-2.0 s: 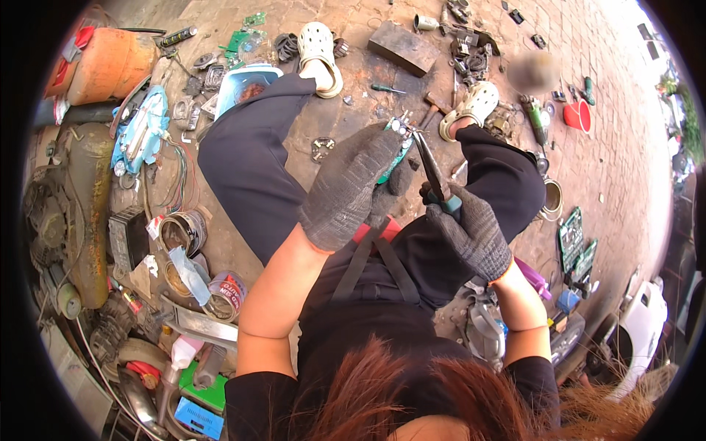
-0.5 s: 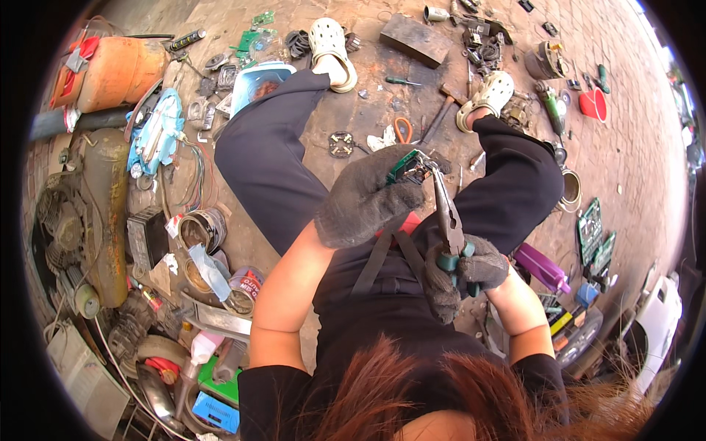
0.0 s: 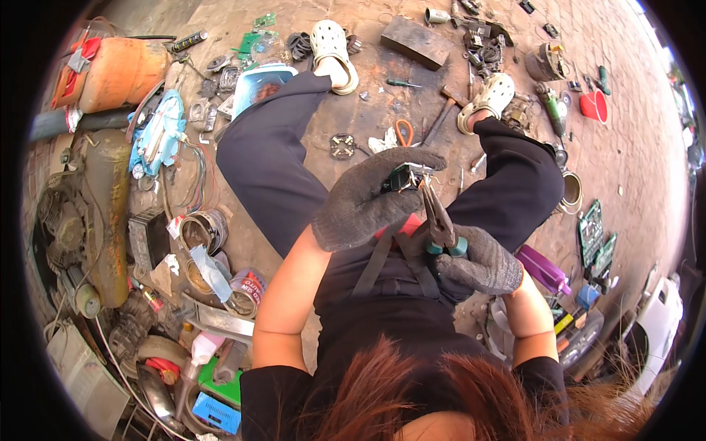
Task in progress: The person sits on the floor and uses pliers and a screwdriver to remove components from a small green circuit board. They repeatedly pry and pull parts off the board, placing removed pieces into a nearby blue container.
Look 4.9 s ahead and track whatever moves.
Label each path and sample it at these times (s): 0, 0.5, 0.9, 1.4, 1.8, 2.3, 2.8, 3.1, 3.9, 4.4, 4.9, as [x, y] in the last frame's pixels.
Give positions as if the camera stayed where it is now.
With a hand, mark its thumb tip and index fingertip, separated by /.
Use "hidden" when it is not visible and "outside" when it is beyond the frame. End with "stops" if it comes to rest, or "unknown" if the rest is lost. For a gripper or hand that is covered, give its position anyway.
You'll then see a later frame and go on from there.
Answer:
small green circuit board: [406, 178] [377, 161] [372, 168] [375, 164] [373, 166] [379, 153] [369, 145] [369, 150] [364, 164] [365, 155] [364, 156]
long-nose pliers with teal handles: [441, 227] [472, 216] [451, 209] [453, 199] [451, 200] [442, 208] [418, 207] [410, 216] [400, 227] [411, 218] [420, 219]
left hand: [417, 202]/[430, 161] [381, 179]/[385, 139] [365, 162]/[379, 159] [372, 157]/[384, 153] [370, 156]/[382, 157] [384, 134]/[391, 151] [357, 113]/[374, 125] [356, 112]/[374, 128] [347, 129]/[373, 153] [344, 125]/[373, 140] [346, 121]/[377, 142]
right hand: [436, 267]/[424, 246] [465, 243]/[464, 218] [461, 233]/[462, 207] [466, 221]/[469, 193] [467, 219]/[469, 190] [449, 232]/[452, 206] [419, 233]/[426, 212] [409, 244]/[406, 236] [391, 252]/[394, 254] [402, 247]/[399, 228] [411, 245]/[420, 229]

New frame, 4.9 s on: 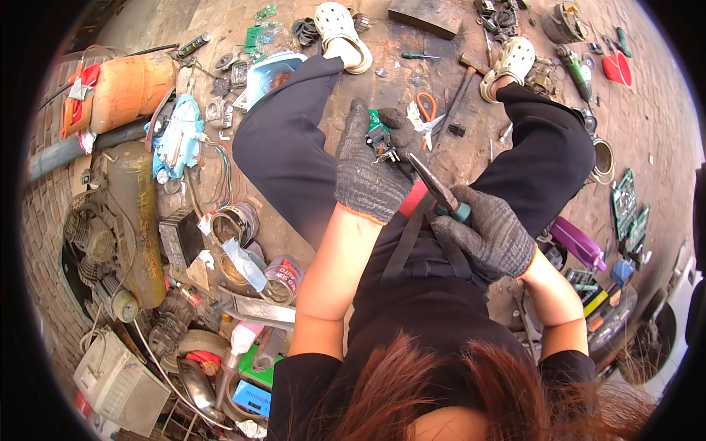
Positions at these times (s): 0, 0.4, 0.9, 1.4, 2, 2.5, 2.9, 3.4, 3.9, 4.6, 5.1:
small green circuit board: [379, 136] [376, 138] [383, 144] [387, 143] [398, 149] [415, 163] [387, 146] [377, 144] [374, 147] [370, 146] [375, 152]
long-nose pliers with teal handles: [446, 197] [442, 196] [439, 196] [434, 198] [481, 146] [467, 134] [461, 176] [444, 199] [441, 193] [443, 195] [436, 198]
left hand: [357, 101]/[392, 120] [341, 113]/[388, 122] [360, 113]/[392, 130] [363, 106]/[397, 130] [370, 111]/[410, 129] [396, 122]/[433, 139] [361, 111]/[407, 128] [348, 110]/[396, 121] [344, 115]/[388, 126] [341, 116]/[382, 124] [353, 118]/[387, 138]
right hand: [438, 226]/[447, 208] [436, 221]/[453, 205] [434, 218]/[457, 203] [428, 223]/[447, 209] [448, 181]/[450, 163] [438, 164]/[430, 162] [446, 210]/[447, 204] [443, 222]/[448, 199] [445, 215]/[460, 196] stops

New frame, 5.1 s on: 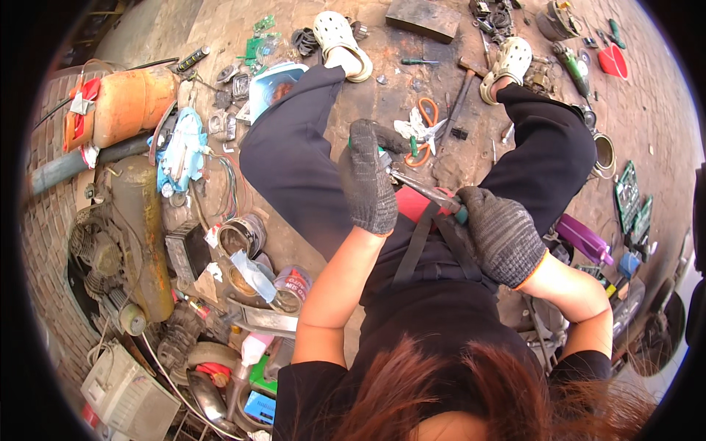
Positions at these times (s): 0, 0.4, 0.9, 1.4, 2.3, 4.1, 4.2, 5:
small green circuit board: [384, 159] [382, 163] [367, 154] [373, 148] [381, 157] [369, 123] [371, 120] [364, 116]
long-nose pliers with teal handles: [445, 202] [441, 207] [427, 210] [441, 202] [437, 201] hidden hidden hidden
green-handled screwdriver: [414, 143] [414, 143] [414, 143] [414, 143] [414, 143] [419, 140] [423, 137] [389, 121]
left hand: [362, 126]/[395, 145] [357, 130]/[392, 144] [321, 141]/[368, 137] [341, 123]/[375, 128] [356, 126]/[386, 142] [350, 109]/[375, 107] [352, 107]/[379, 105] [338, 98]/[372, 102]
right hand: [455, 221]/[468, 203] [445, 237]/[453, 216] [420, 241]/[427, 233] [441, 228]/[454, 211] [438, 223]/[456, 205] [416, 147]/[427, 148] [418, 143]/[429, 146] [433, 162]/[417, 130]

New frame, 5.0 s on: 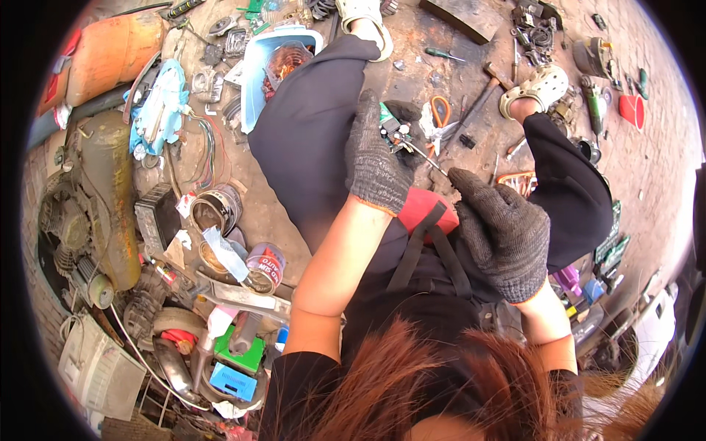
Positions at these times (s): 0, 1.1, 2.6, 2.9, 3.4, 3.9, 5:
small green circuit board: [390, 125] [391, 128] [391, 107] [408, 132] [401, 109] [402, 110] [403, 117]
green-handled screwdriver: [445, 173] [444, 178] [437, 154] [429, 148] [458, 151] [447, 151] [444, 147]
left hand: [364, 95]/[404, 111] [373, 94]/[395, 113] [368, 76]/[385, 86] [386, 89]/[407, 105] [374, 79]/[392, 89] [376, 76]/[393, 88] [384, 80]/[402, 98]
right hand: [466, 212]/[460, 175] [455, 218]/[442, 179] [437, 171]/[443, 149] [430, 162]/[430, 143] [465, 191]/[464, 159] [460, 189]/[454, 155] [455, 176]/[449, 146]

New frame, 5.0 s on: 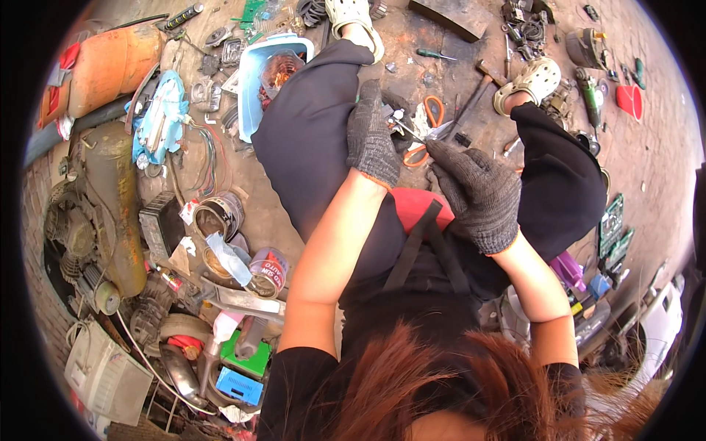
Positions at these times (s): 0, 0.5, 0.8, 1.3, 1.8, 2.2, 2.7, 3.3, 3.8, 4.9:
small green circuit board: [392, 117] [391, 117] [393, 118] [394, 118] [400, 104] [395, 108] [391, 110] [390, 112] [403, 112] [407, 140]
green-handled screwdriver: [422, 142] [427, 147] [426, 149] [426, 153] [425, 145] [439, 151] [436, 165] [428, 160] [455, 154] [466, 209]
left hand: [371, 82]/[389, 98] [367, 81]/[388, 96] [373, 79]/[390, 92] [376, 80]/[387, 89] [377, 71]/[399, 82] [366, 78]/[393, 83] [355, 79]/[398, 94] [360, 85]/[397, 88] [388, 83]/[411, 100] [364, 97]/[426, 101]
right hand: [444, 172]/[435, 142] [442, 173]/[436, 148] [440, 171]/[435, 152] [441, 164]/[423, 154] [443, 161]/[424, 146] [455, 185]/[452, 159] [450, 198]/[449, 172] [447, 194]/[444, 167] [465, 184]/[467, 158] [469, 235]/[473, 206]

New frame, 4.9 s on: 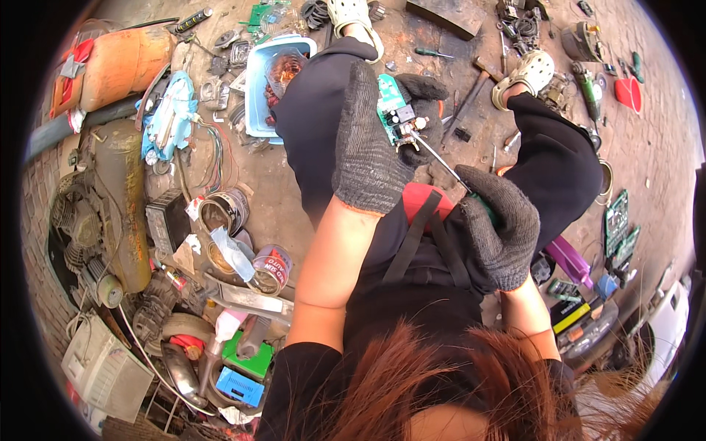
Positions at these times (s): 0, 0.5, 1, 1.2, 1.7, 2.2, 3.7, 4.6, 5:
small green circuit board: [395, 110] [400, 126] [404, 138] [403, 136] [403, 138] [352, 117] [397, 59] [489, 182] [483, 208]
long-nose pliers with teal handles: hidden hidden hidden hidden hidden hidden [538, 125] [514, 258] [511, 256]
green-handled screwdriver: [458, 179] [459, 192] [450, 205] [456, 205] [474, 220] [493, 144] hidden hidden hidden
left hand: [354, 72]/[411, 75] [351, 87]/[405, 82] [357, 99]/[406, 96] [351, 102]/[405, 97] [338, 106]/[396, 92] [309, 82]/[365, 107] [343, 31]/[415, 39] [479, 126]/[518, 167] [484, 140]/[517, 181]
right hand: [462, 204]/[465, 176] [468, 220]/[469, 191] [462, 231]/[461, 207] [468, 235]/[467, 203] [477, 233]/[468, 209] [498, 161]/[491, 140] [514, 170]/[500, 92] [509, 312]/[508, 289] [507, 310]/[520, 302]

